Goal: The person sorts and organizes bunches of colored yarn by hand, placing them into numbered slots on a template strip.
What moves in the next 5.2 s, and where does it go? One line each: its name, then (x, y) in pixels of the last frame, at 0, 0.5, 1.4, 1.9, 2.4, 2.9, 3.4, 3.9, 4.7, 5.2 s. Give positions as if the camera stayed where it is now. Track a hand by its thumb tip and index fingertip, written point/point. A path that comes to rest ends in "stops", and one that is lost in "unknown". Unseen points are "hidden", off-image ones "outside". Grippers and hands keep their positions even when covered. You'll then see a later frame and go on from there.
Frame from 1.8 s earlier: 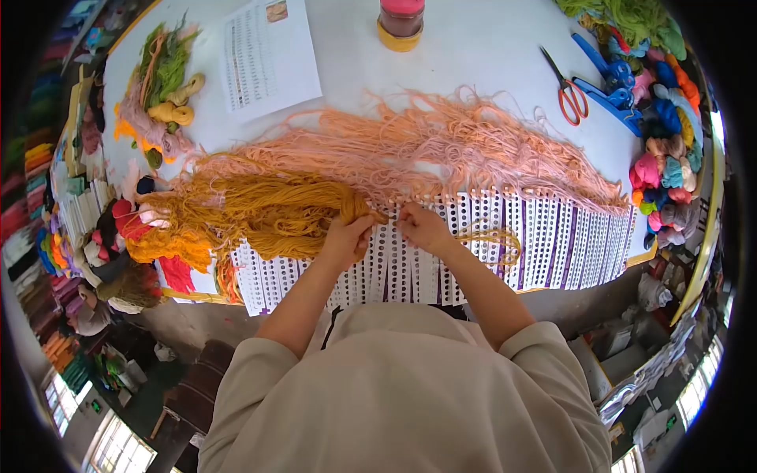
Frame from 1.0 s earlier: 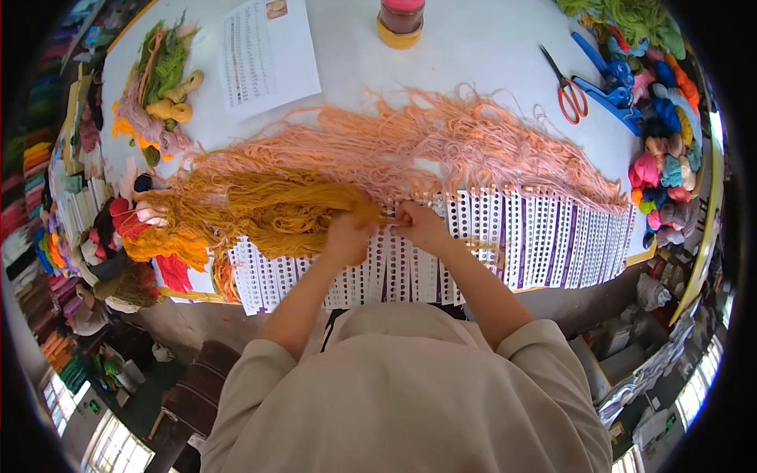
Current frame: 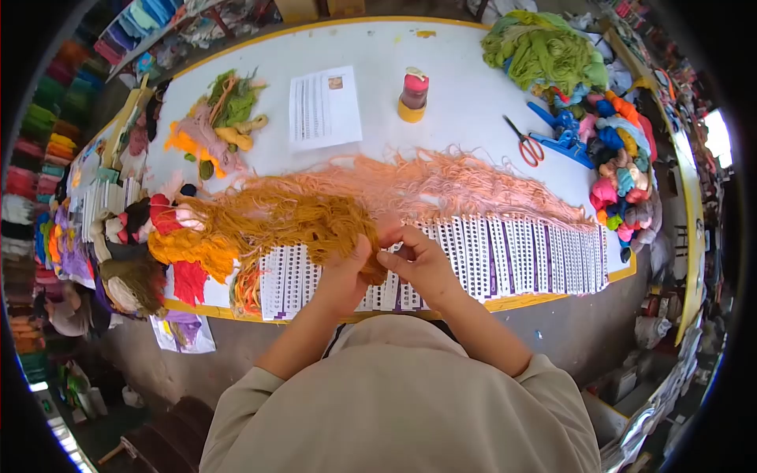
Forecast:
mustard yarn bundle: (343, 231) (366, 287) (426, 237) (270, 247) (345, 218) (355, 214) (361, 210) (358, 219) (375, 201) (377, 206)
mustard yarn strand: hidden hidden hidden (499, 244) (510, 236) (497, 233) (489, 227) (488, 231) hidden hidden
left hand: (356, 234)/(388, 225) (387, 288)/(412, 279) (451, 238)/(459, 242) (188, 241)/(193, 243) (404, 226)/(405, 232) (411, 230)/(411, 233) (402, 220)/(403, 222) (401, 232)/(398, 238) (388, 191)/(410, 193) (397, 201)/(411, 202)
right hand: (385, 254)/(385, 246) (419, 299)/(416, 297) (483, 258)/(479, 261) (597, 220)/(597, 219) (447, 223)/(448, 222) (419, 226)/(419, 220) (419, 228)/(415, 222) (416, 224)/(416, 223) (420, 212)/(419, 208) (427, 209)/(423, 210)

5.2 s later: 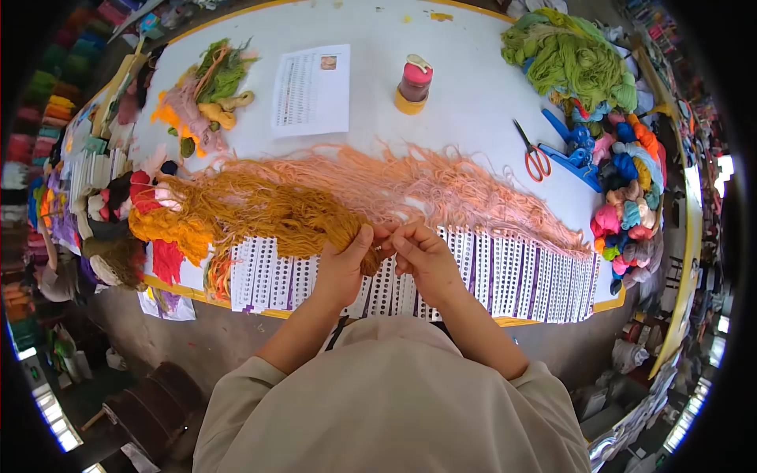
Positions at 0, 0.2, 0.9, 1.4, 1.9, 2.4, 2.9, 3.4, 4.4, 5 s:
mustard yarn bundle: (341, 229) (338, 233) (342, 233) (337, 232) (256, 229) (328, 226) (340, 222) (341, 223) (275, 199) (359, 230)
mustard yarn strand: hidden hidden hidden hidden (485, 262) (470, 247) (471, 245) (452, 246) hidden hidden
left hand: (363, 228)/(382, 228) (359, 226)/(386, 223) (373, 235)/(385, 236) (363, 225)/(377, 231) (178, 226)/(178, 225) (383, 242)/(383, 242) (388, 242)/(388, 243) (395, 245)/(398, 246) (249, 184)/(255, 187) (385, 226)/(410, 219)
right hand: (398, 240)/(393, 239) (399, 239)/(393, 236) (402, 241)/(393, 240) (398, 245)/(393, 248) (571, 274)/(569, 271) (403, 239)/(404, 238) (399, 241)/(401, 237) (394, 243)/(394, 236) (395, 256)/(400, 237) (404, 249)/(406, 244)

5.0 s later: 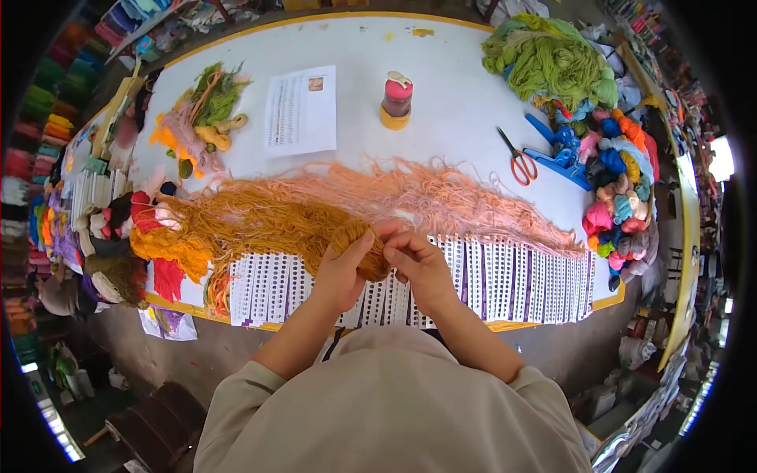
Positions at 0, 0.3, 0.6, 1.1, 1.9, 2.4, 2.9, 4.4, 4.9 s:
mustard yarn bundle: (343, 236) (342, 242) (342, 246) (342, 239) (279, 233) (328, 231) (330, 232) (272, 198) (217, 261)
mustard yarn strand: hidden hidden hidden hidden (492, 269) (473, 254) (470, 253) hidden hidden
left hand: (367, 232)/(391, 225) (364, 239)/(384, 233) (365, 242)/(386, 234) (371, 239)/(381, 235) (309, 228)/(317, 226) (391, 247)/(390, 251) (381, 246)/(381, 249) (224, 192)/(230, 191) (182, 450)/(126, 426)
right hand: (387, 254)/(389, 249) (393, 251)/(392, 248) (390, 252)/(386, 248) (394, 246)/(392, 247) (511, 258)/(511, 251) (400, 246)/(401, 245) (400, 247)/(401, 236) (400, 247)/(402, 236) (432, 289)/(440, 267)

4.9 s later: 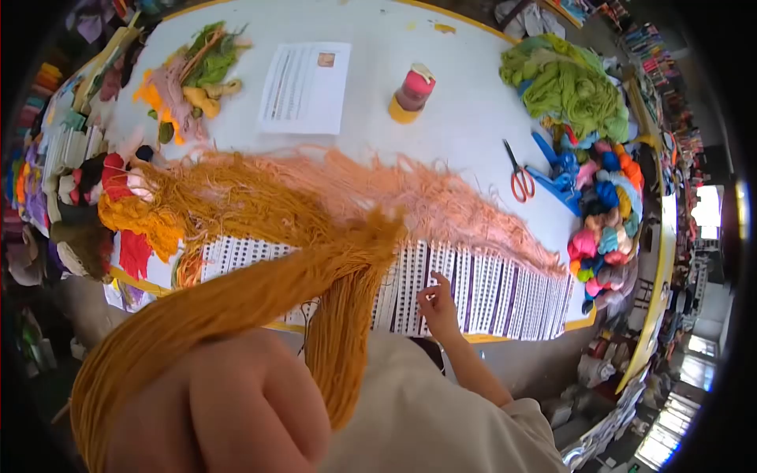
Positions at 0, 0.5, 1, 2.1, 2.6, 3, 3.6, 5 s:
mustard yarn bundle: (225, 307) (230, 427) outside hidden hidden hidden (261, 318) (273, 345)
right hand: (422, 298)/(433, 276) (429, 327)/(441, 305) (451, 342)/(462, 321) (402, 350)/(418, 330) (383, 362)/(405, 343) (379, 352)/(401, 333) (304, 345)/(303, 333) (330, 368)/(331, 364)

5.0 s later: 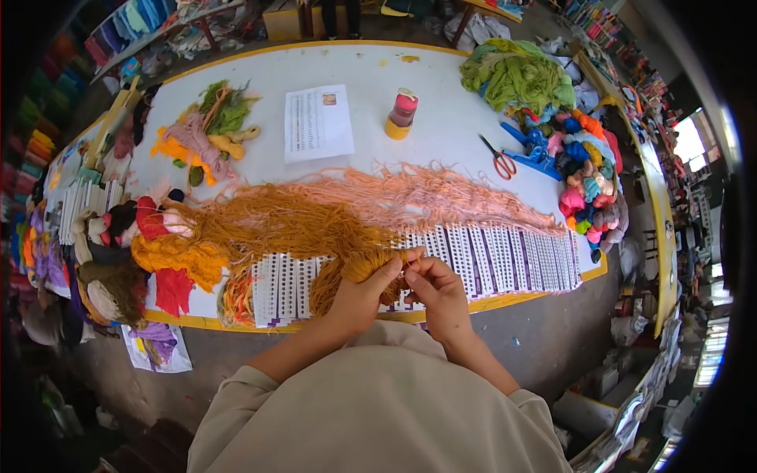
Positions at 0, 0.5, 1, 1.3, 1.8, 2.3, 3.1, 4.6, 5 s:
mustard yarn bundle: (364, 266) (361, 265) (355, 262) (362, 255) (381, 229) (391, 223) (276, 266) (398, 209) (366, 225)
mustard yarn strand: hidden hidden hidden hidden hidden hidden (466, 273) (487, 219) (484, 246)
left hand: (396, 261)/(414, 254) (391, 260)/(409, 253) (386, 260)/(400, 257) (390, 250)/(404, 249) (411, 226)/(418, 225) (419, 217)/(425, 215) (196, 260)/(199, 259) (438, 217)/(439, 222) (354, 210)/(359, 214)
right hand: (410, 274)/(410, 272) (404, 273)/(404, 270) (397, 274)/(397, 272) (404, 264)/(404, 261) (426, 235)/(423, 232) (435, 225)/(432, 226) (558, 245)/(556, 244) (448, 226)/(445, 220) (520, 220)/(513, 222)

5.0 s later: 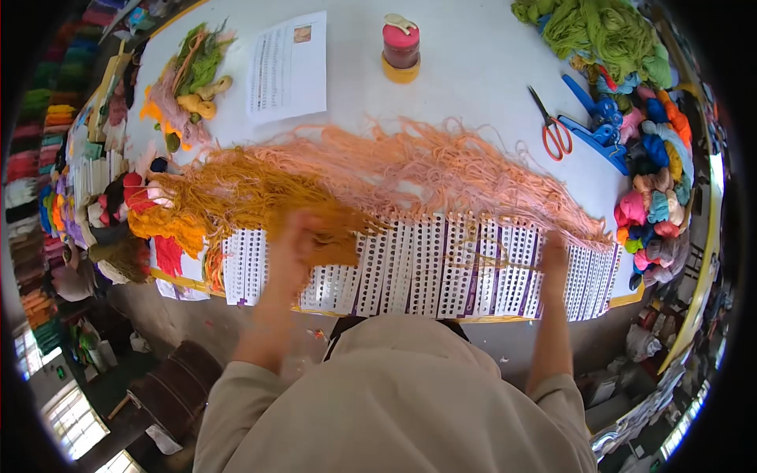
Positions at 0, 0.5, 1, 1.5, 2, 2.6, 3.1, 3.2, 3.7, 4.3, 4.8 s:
mustard yarn bundle: (313, 231) (321, 213) (330, 210) (335, 211) (333, 211) (331, 213) (330, 215) (329, 215) (335, 214) (342, 213) (291, 213)
mustard yarn strand: (491, 260) (486, 240) (487, 236) (483, 231) (485, 232) (482, 233) (484, 234) (483, 234) (483, 234) (480, 235) (363, 223)
left hand: (295, 213)/(308, 213) (386, 231)/(385, 238) (393, 232)/(393, 238) (383, 233)/(388, 235) (382, 222)/(386, 221) (375, 224)/(373, 229) (376, 223)/(375, 226) (373, 220)/(371, 220) (382, 221)/(379, 227) (401, 243)/(409, 238) (262, 212)/(263, 217)
right hand: (550, 243)/(542, 237) (405, 231)/(407, 226) (405, 228)/(406, 210) (403, 233)/(403, 215) (402, 234)/(403, 215) (403, 232)/(403, 216) (403, 233)/(403, 216) (404, 232)/(404, 215) (403, 232)/(403, 217) (405, 235)/(403, 215) (403, 223)/(406, 221)

